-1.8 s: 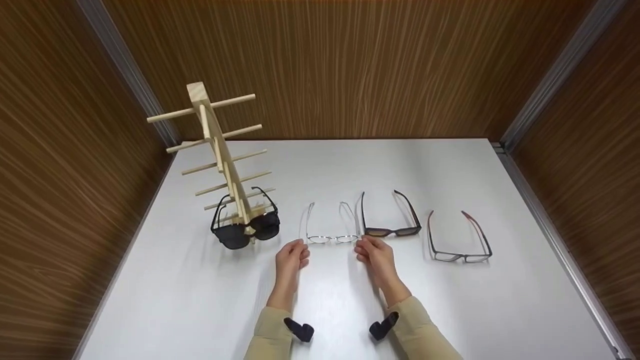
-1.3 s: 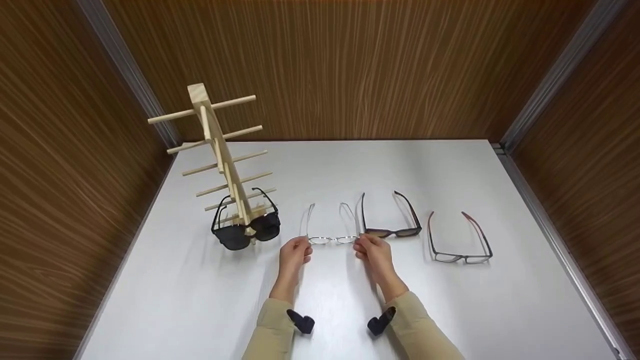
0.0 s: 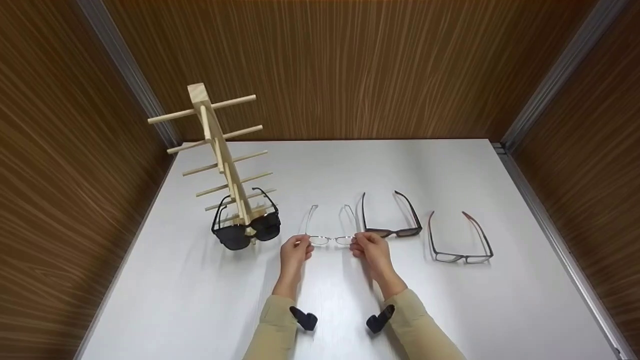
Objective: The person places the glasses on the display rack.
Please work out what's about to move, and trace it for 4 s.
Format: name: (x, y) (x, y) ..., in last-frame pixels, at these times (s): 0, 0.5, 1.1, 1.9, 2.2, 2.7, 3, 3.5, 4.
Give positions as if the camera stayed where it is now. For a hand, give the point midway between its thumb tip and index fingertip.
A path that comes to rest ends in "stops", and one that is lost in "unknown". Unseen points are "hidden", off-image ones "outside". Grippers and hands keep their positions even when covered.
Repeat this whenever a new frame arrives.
thin silver wire-frame glasses: (331, 238) (333, 240) (335, 240) (336, 240) (335, 238) (333, 235) (329, 233) (323, 232) (311, 231)
left hand: (314, 235) (315, 237) (315, 236) (315, 235) (314, 234) (309, 232) (304, 231) (297, 231) (285, 233)
right hand: (362, 233) (363, 235) (366, 233) (368, 230) (368, 228) (365, 223) (362, 222) (357, 218) (345, 215)

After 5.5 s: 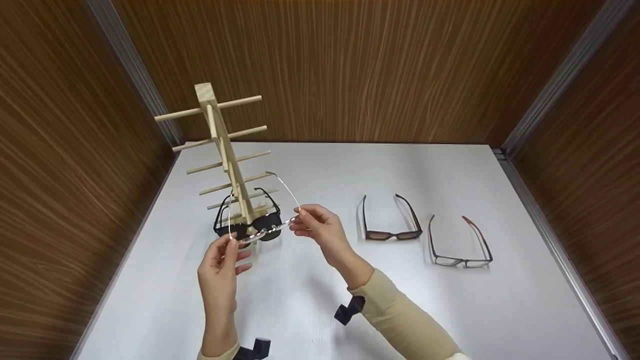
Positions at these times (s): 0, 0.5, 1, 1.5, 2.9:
thin silver wire-frame glasses: (268, 231) (258, 224) (250, 217) (245, 215) (246, 209)
left hand: (241, 235) (232, 229) (225, 222) (219, 222) (216, 210)
right hand: (302, 210) (294, 204) (284, 198) (279, 195) (278, 191)

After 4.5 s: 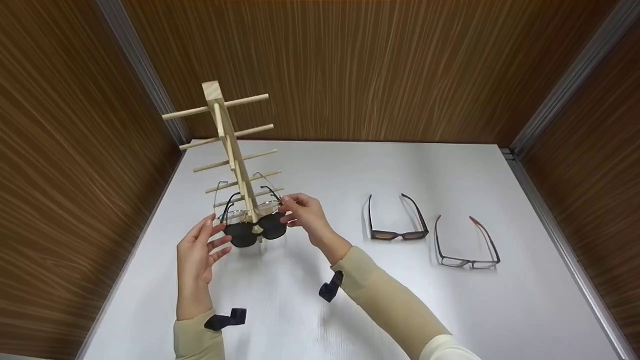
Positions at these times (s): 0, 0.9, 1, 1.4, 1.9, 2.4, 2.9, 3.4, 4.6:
left hand: (219, 216) (237, 233) (240, 235) (253, 238) (270, 243) (281, 248) (293, 250) (309, 252) (346, 254)
right hand: (288, 198) (308, 213) (310, 215) (316, 223) (324, 231) (332, 237) (346, 243) (363, 249) (415, 251)

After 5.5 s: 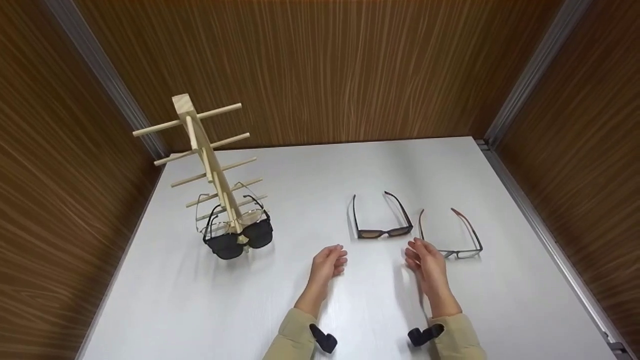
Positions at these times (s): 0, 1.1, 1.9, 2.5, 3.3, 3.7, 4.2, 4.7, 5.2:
brown rectangular sunglasses: (385, 233) (385, 233) (385, 232) (383, 232) (377, 232) (375, 232) (367, 233) (361, 237) (354, 239)
left hand: (347, 244) (357, 225) (361, 223) (363, 225) (356, 223) (353, 223) (344, 224) (337, 229) (331, 231)
right hand: (421, 238) (420, 225) (415, 221) (413, 221) (411, 223) (409, 222) (402, 223) (397, 226) (390, 227)

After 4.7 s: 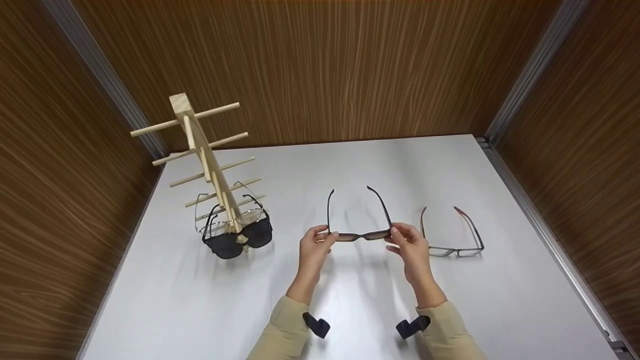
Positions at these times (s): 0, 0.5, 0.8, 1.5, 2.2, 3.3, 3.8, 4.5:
brown rectangular sunglasses: (361, 236) (353, 238) (348, 237) (339, 232) (319, 227) (282, 234) (264, 236) (242, 232)
left hand: (337, 228) (330, 230) (324, 229) (313, 226) (289, 223) (251, 234) (232, 238) (208, 235)
right hand: (397, 225) (390, 226) (387, 224) (378, 219) (360, 211) (325, 212) (308, 211) (284, 205)

